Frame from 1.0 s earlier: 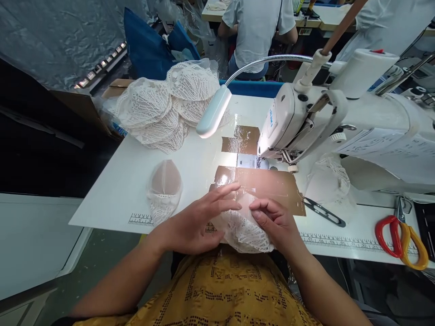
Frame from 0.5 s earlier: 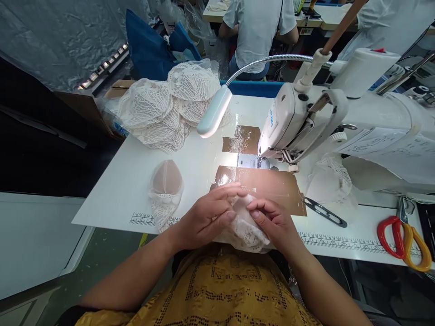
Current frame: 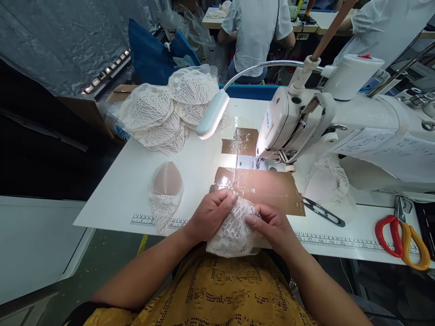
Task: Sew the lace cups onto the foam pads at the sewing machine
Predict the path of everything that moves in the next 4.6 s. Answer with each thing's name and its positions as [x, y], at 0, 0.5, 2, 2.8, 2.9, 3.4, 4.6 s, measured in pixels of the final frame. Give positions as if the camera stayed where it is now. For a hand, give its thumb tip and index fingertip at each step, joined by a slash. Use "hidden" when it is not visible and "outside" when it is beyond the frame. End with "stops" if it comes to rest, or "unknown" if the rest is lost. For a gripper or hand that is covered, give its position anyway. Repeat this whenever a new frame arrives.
white lace cup with foam pad: [235, 229] [237, 211] [233, 230] [225, 157] [230, 167] [238, 186] [237, 162]
left hand: [235, 194]/[229, 210] [240, 225]/[244, 197] [236, 215]/[237, 217] [231, 161]/[227, 169] [253, 176]/[249, 186] [253, 182]/[257, 180] [250, 168]/[257, 160]
right hand: [247, 218]/[251, 227] [254, 210]/[256, 221] [238, 213]/[241, 218] [280, 189]/[274, 188] [276, 183]/[268, 183] [267, 187]/[257, 186] [268, 182]/[254, 174]

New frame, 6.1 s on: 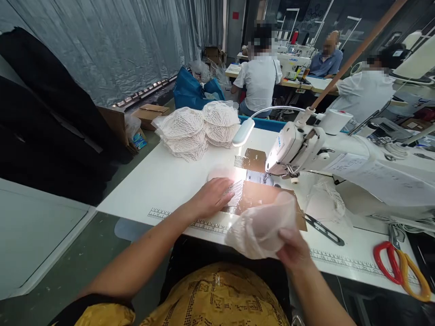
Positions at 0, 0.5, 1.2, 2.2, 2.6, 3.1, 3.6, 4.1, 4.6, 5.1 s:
white lace cup with foam pad: [226, 186] [180, 180] stops
white lace cup with foam pad: [264, 226] [264, 222] [246, 238] [248, 226] [246, 234] [250, 230] [254, 223] [259, 215] [248, 228] [249, 226]
left hand: [235, 194]/[237, 188] [224, 231]/[229, 192] [234, 244]/[248, 205] [242, 222]/[240, 224] [237, 212]/[236, 226] [248, 231]/[248, 209] [234, 208]/[242, 208] [230, 220]/[224, 223] [248, 222]/[248, 222] [254, 206]/[253, 213]
right hand: [283, 229]/[265, 206] [264, 235]/[263, 234] [253, 227]/[245, 222] [269, 219]/[259, 209] [260, 217]/[259, 225] [257, 224]/[253, 221] [266, 214]/[269, 224] [277, 207]/[280, 214] [255, 212]/[256, 219] [256, 207]/[255, 206]

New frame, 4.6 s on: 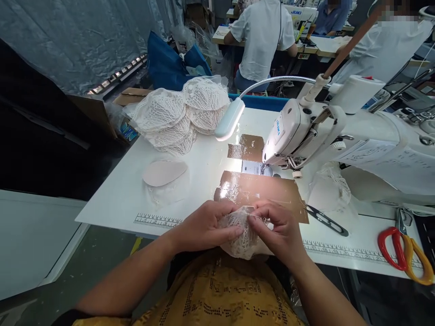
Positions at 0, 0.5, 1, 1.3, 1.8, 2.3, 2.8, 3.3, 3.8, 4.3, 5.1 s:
white lace cup with foam pad: [243, 233] [246, 230] [251, 229] [213, 162] [241, 175] [244, 176] [244, 167] [242, 164] [244, 195] [241, 193] [245, 195]
left hand: [242, 230]/[243, 227] [249, 210]/[249, 216] [255, 203]/[248, 210] [211, 148]/[206, 158] [260, 192]/[256, 196] [260, 182]/[264, 178] [257, 174]/[262, 170] [249, 171]/[254, 167] [248, 191]/[254, 183] [251, 209]/[249, 170] [260, 194]/[267, 193]
right hand: [251, 217]/[252, 225] [251, 210]/[252, 206] [260, 205]/[258, 207] [287, 195]/[283, 192] [271, 189]/[262, 190] [271, 186]/[261, 180] [274, 187]/[261, 179] [274, 188]/[260, 181] [274, 187]/[262, 185] [254, 206]/[255, 210] [268, 190]/[260, 190]

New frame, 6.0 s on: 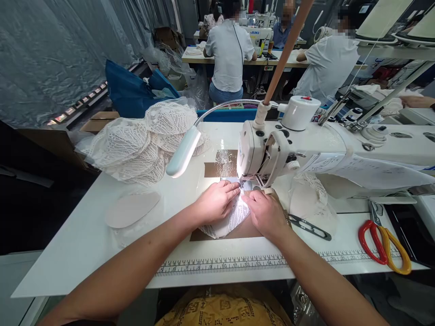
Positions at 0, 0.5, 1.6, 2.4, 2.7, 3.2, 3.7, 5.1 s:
white lace cup with foam pad: [226, 210] [222, 209] [220, 205] [221, 206] [221, 205] [221, 199] [218, 189] [223, 203]
left hand: [233, 200]/[241, 192] [232, 208]/[229, 216] [232, 216]/[242, 215] [232, 217]/[243, 211] [230, 216]/[242, 204] [228, 208]/[242, 198] [230, 200]/[242, 195] [234, 203]/[230, 205]
right hand: [253, 203]/[243, 200] [258, 204]/[247, 201] [260, 225]/[243, 219] [259, 222]/[244, 215] [258, 221]/[245, 216] [256, 214]/[245, 212] [253, 206]/[241, 200] [254, 200]/[242, 194]

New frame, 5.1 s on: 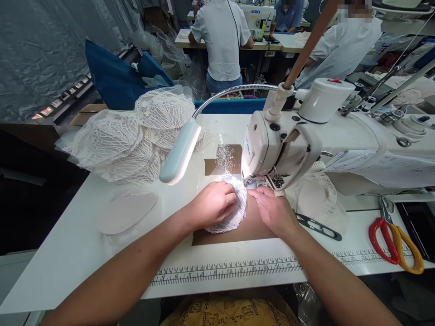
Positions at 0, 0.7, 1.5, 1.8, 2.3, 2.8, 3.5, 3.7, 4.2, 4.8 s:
white lace cup with foam pad: [226, 204] [226, 199] [225, 190] [225, 187] [223, 183] [224, 184] [224, 186] [224, 186] [225, 189] [222, 186]
left hand: [239, 204]/[233, 205] [238, 201]/[246, 191] [236, 201]/[245, 194] [236, 197]/[244, 189] [238, 204]/[244, 195] [235, 203]/[245, 199] [237, 201]/[242, 200] [237, 199]/[243, 196] [242, 202]/[245, 196] [240, 204]/[245, 199]

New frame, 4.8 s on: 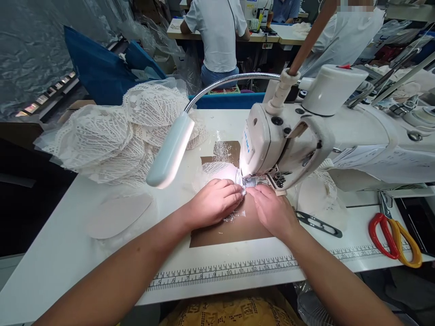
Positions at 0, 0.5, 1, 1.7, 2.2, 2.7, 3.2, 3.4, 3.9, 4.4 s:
white lace cup with foam pad: [122, 224] [122, 224] [122, 224] [122, 224] [122, 224] [178, 225] [230, 226] [229, 222] [232, 226] [227, 217]
white lace cup with foam pad: [220, 185] [220, 185] [220, 181] [218, 169] [210, 172] [203, 167] stops
left hand: [238, 204]/[244, 198] [238, 204]/[242, 200] [240, 199]/[243, 191] [234, 189]/[234, 176] [213, 187]/[210, 168] unknown
right hand: [258, 199]/[246, 188] [259, 206]/[244, 202] [256, 200]/[244, 189] [256, 199]/[243, 191] [255, 199]/[244, 194] [257, 200]/[246, 195] [249, 217]/[246, 221] [248, 214]/[249, 218] [251, 204]/[245, 199] [249, 198]/[245, 191]

